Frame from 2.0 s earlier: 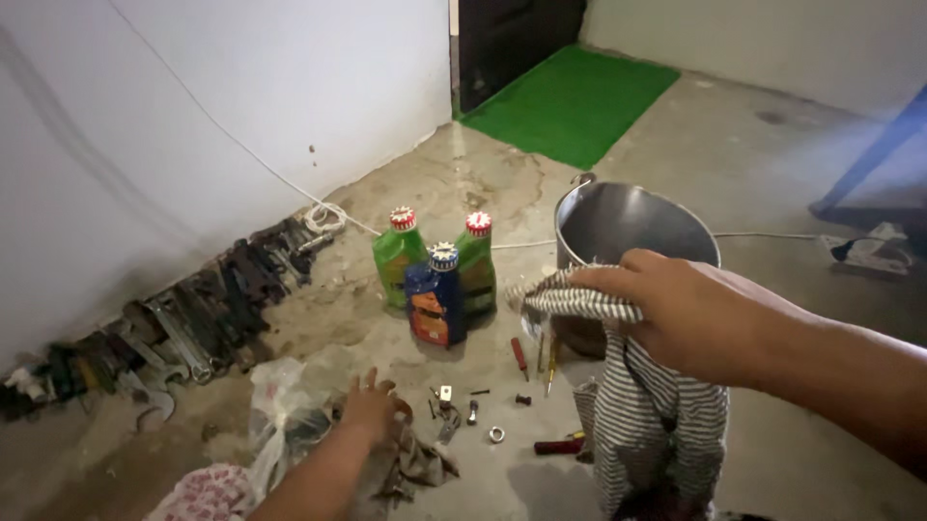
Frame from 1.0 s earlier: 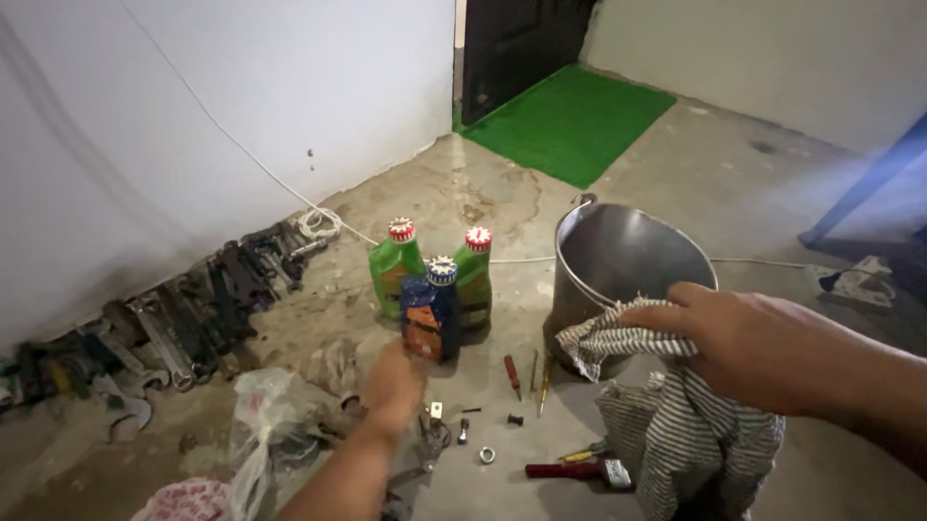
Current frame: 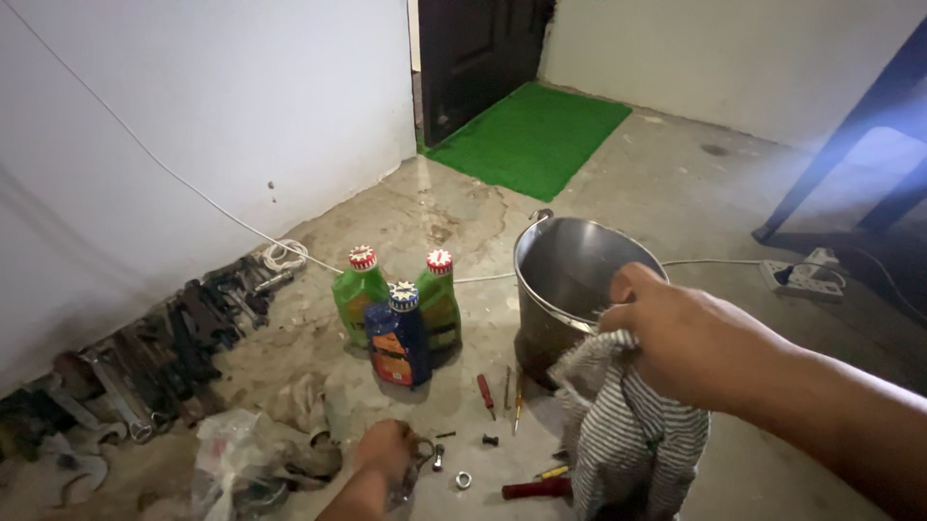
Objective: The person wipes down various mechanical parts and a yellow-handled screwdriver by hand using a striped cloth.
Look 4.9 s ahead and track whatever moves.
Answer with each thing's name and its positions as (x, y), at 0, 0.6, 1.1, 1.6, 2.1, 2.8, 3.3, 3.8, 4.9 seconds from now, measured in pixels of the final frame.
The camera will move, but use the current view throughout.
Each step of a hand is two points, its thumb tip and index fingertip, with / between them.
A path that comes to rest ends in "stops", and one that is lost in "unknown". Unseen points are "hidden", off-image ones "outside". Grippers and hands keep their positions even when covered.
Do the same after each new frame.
striped cloth: (634, 427) (579, 369) (585, 401) (578, 385) (569, 436) (549, 459) (567, 392) (558, 380) (558, 424)
small shiny metal bracket: (441, 390) (506, 304) (531, 285) hidden hidden hidden hidden (508, 324) hidden
left hand: (416, 438)/(410, 441) (505, 284)/(509, 305) (523, 261)/(533, 268) (541, 253)/(555, 266) (490, 235)/(523, 245) (493, 246)/(506, 267) (501, 250)/(522, 256) (529, 249)/(534, 259) (498, 250)/(473, 247)
right hand: (643, 365)/(594, 333) (585, 275)/(606, 289) (567, 262)/(557, 294) (545, 293)/(558, 293) (520, 336)/(517, 324) (462, 336)/(490, 344) (546, 296)/(536, 282) (537, 312)/(552, 285) (547, 330)/(537, 333)

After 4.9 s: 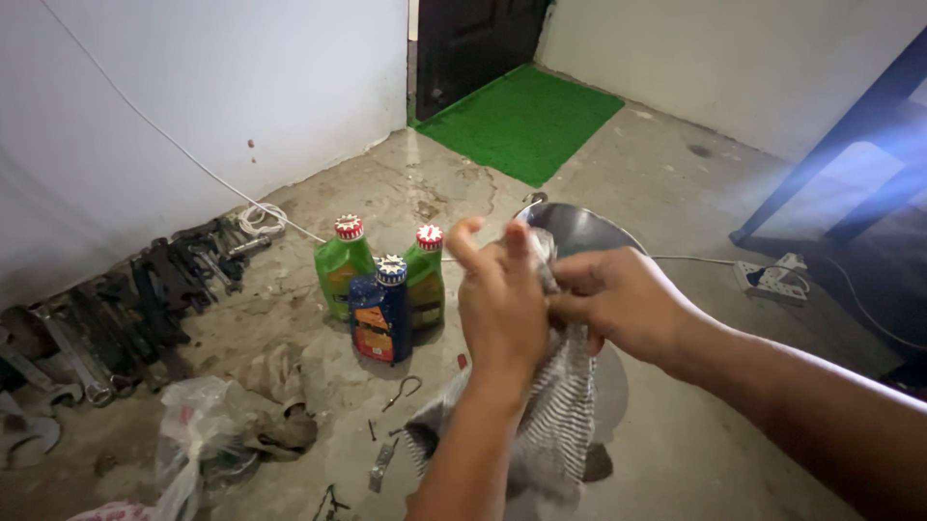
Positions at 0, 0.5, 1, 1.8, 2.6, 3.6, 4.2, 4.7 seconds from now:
striped cloth: (555, 405) (548, 419) (532, 427) (511, 441) (501, 411) (516, 372) (528, 360) (541, 373)
left hand: (514, 221)/(479, 220) (511, 244)/(516, 256) (471, 232)/(486, 265) (449, 224)/(473, 265) (463, 219)/(487, 260) (490, 247)/(498, 269) (518, 258)/(525, 251) (524, 236)/(541, 260)
right hand: (549, 310)/(537, 313) (520, 342)/(526, 330) (481, 341)/(484, 330) (455, 324)/(488, 353) (504, 323)/(494, 322) (522, 300)/(513, 297) (530, 291)/(524, 252) (551, 248)/(558, 250)

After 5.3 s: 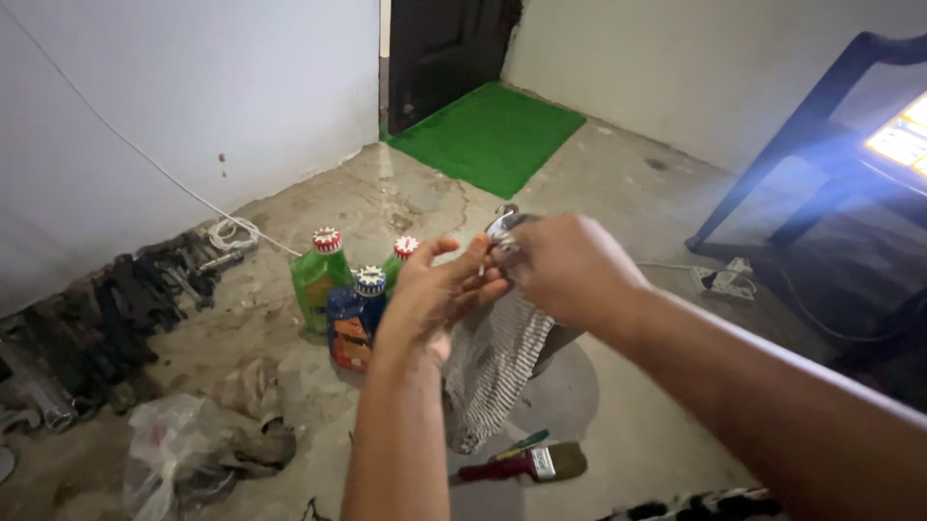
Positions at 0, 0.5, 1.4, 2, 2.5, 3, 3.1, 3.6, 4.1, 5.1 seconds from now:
striped cloth: (495, 362) (399, 353) outside outside (34, 375) (28, 372) (33, 377) (52, 373) (84, 383) (110, 385)
small shiny metal bracket: (495, 249) (403, 205) outside outside outside outside outside outside outside outside
left hand: (478, 237)/(464, 242) (387, 187)/(370, 196) outside outside outside outside outside outside outside outside
right hand: (505, 264)/(509, 259) (418, 219)/(423, 229) (22, 235)/(32, 274) (21, 308)/(43, 347) (58, 315)/(72, 336) (47, 312)/(65, 337) (53, 311)/(78, 343) (77, 315)/(104, 336) (119, 342)/(135, 341) (145, 348)/(164, 347)

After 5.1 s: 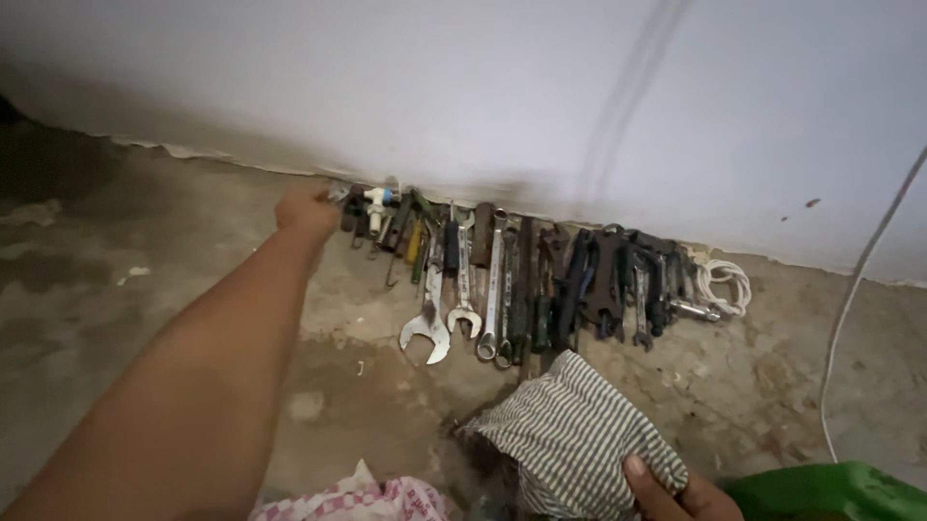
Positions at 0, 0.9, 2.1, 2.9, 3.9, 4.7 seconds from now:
striped cloth: (572, 441) (649, 519) hidden hidden hidden hidden
small shiny metal bracket: (338, 194) (375, 242) hidden hidden hidden hidden
left hand: (335, 204)/(329, 187) (505, 370)/(490, 308) unknown
right hand: (641, 461)/(641, 456) (760, 484)/(700, 467) unknown

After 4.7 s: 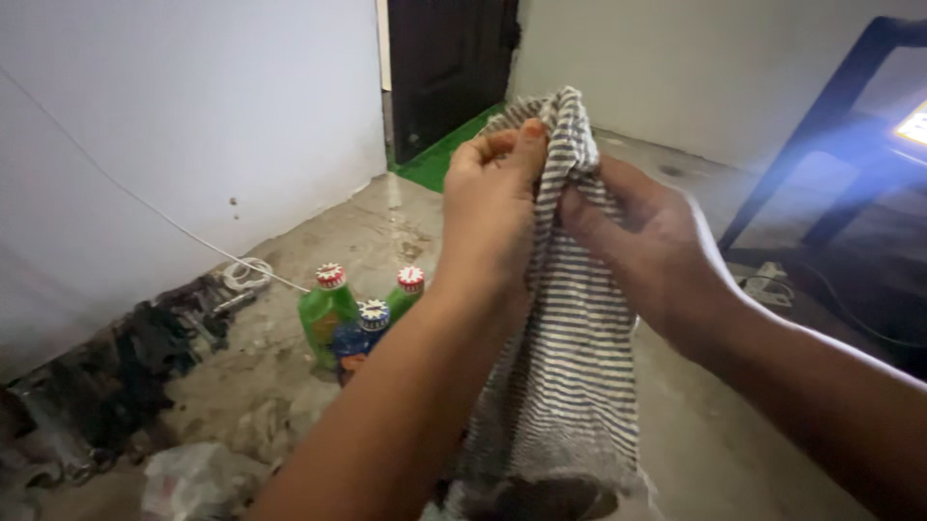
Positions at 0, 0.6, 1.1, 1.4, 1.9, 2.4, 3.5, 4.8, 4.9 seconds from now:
striped cloth: (568, 326) (550, 314) (573, 340) (589, 338) (583, 332) (560, 326) (583, 363) (570, 370) (545, 379)
left hand: (529, 122)/(543, 139) (581, 133)/(606, 174) (600, 171)/(608, 151) (621, 156)/(612, 162) (598, 209)/(635, 215) (504, 127)/(549, 157) (643, 88)/(636, 138) (594, 75)/(661, 186) (573, 73)/(644, 183)
right hand: (569, 199)/(547, 166) (600, 173)/(595, 186) (619, 207)/(603, 183) (633, 183)/(607, 188) (610, 239)/(586, 231) (621, 206)/(608, 204) (629, 230)/(616, 250) (612, 214)/(570, 231) (586, 208)/(547, 243)

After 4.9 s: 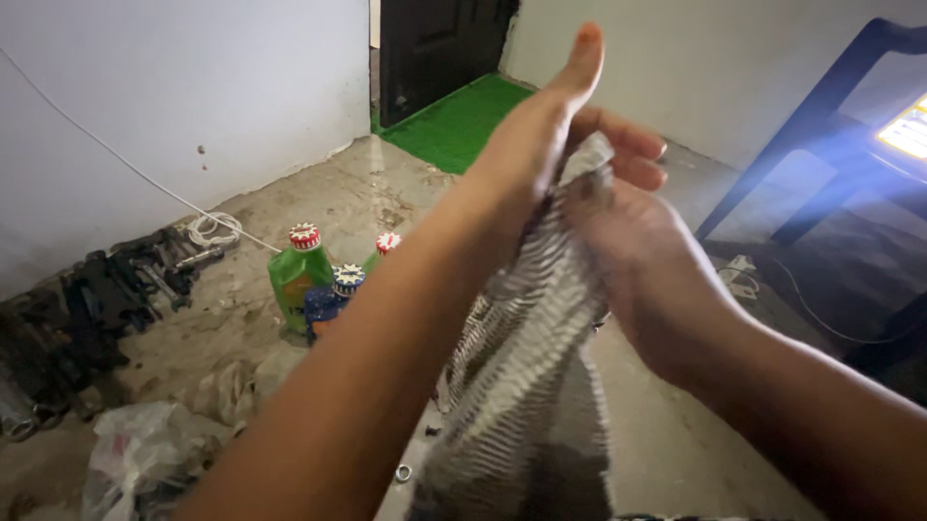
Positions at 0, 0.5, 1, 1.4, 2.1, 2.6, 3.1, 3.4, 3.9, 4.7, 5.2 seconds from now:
striped cloth: (529, 362) (505, 368) (504, 371) (536, 330) (517, 365) (537, 366) (545, 357) (543, 361) (533, 334) (520, 320) (566, 289)
left hand: (589, 33)/(648, 164) (556, 73)/(600, 155) (516, 80)/(529, 129) (470, 107)/(491, 132) (532, 70)/(591, 158) (521, 42)/(636, 174) (493, 73)/(619, 135) (589, 150)/(636, 146) (544, 169)/(591, 111) (556, 129)/(577, 136) (603, 166)/(612, 141)
right hand: (587, 185)/(542, 221) (522, 268)/(524, 254) (540, 272)/(541, 263) (573, 232)/(586, 201) (561, 215)/(553, 216) (557, 215)/(525, 217) (542, 213)/(512, 232) (540, 228)/(521, 243) (565, 202)/(536, 218) (581, 203)/(565, 176) (646, 158)/(634, 124)

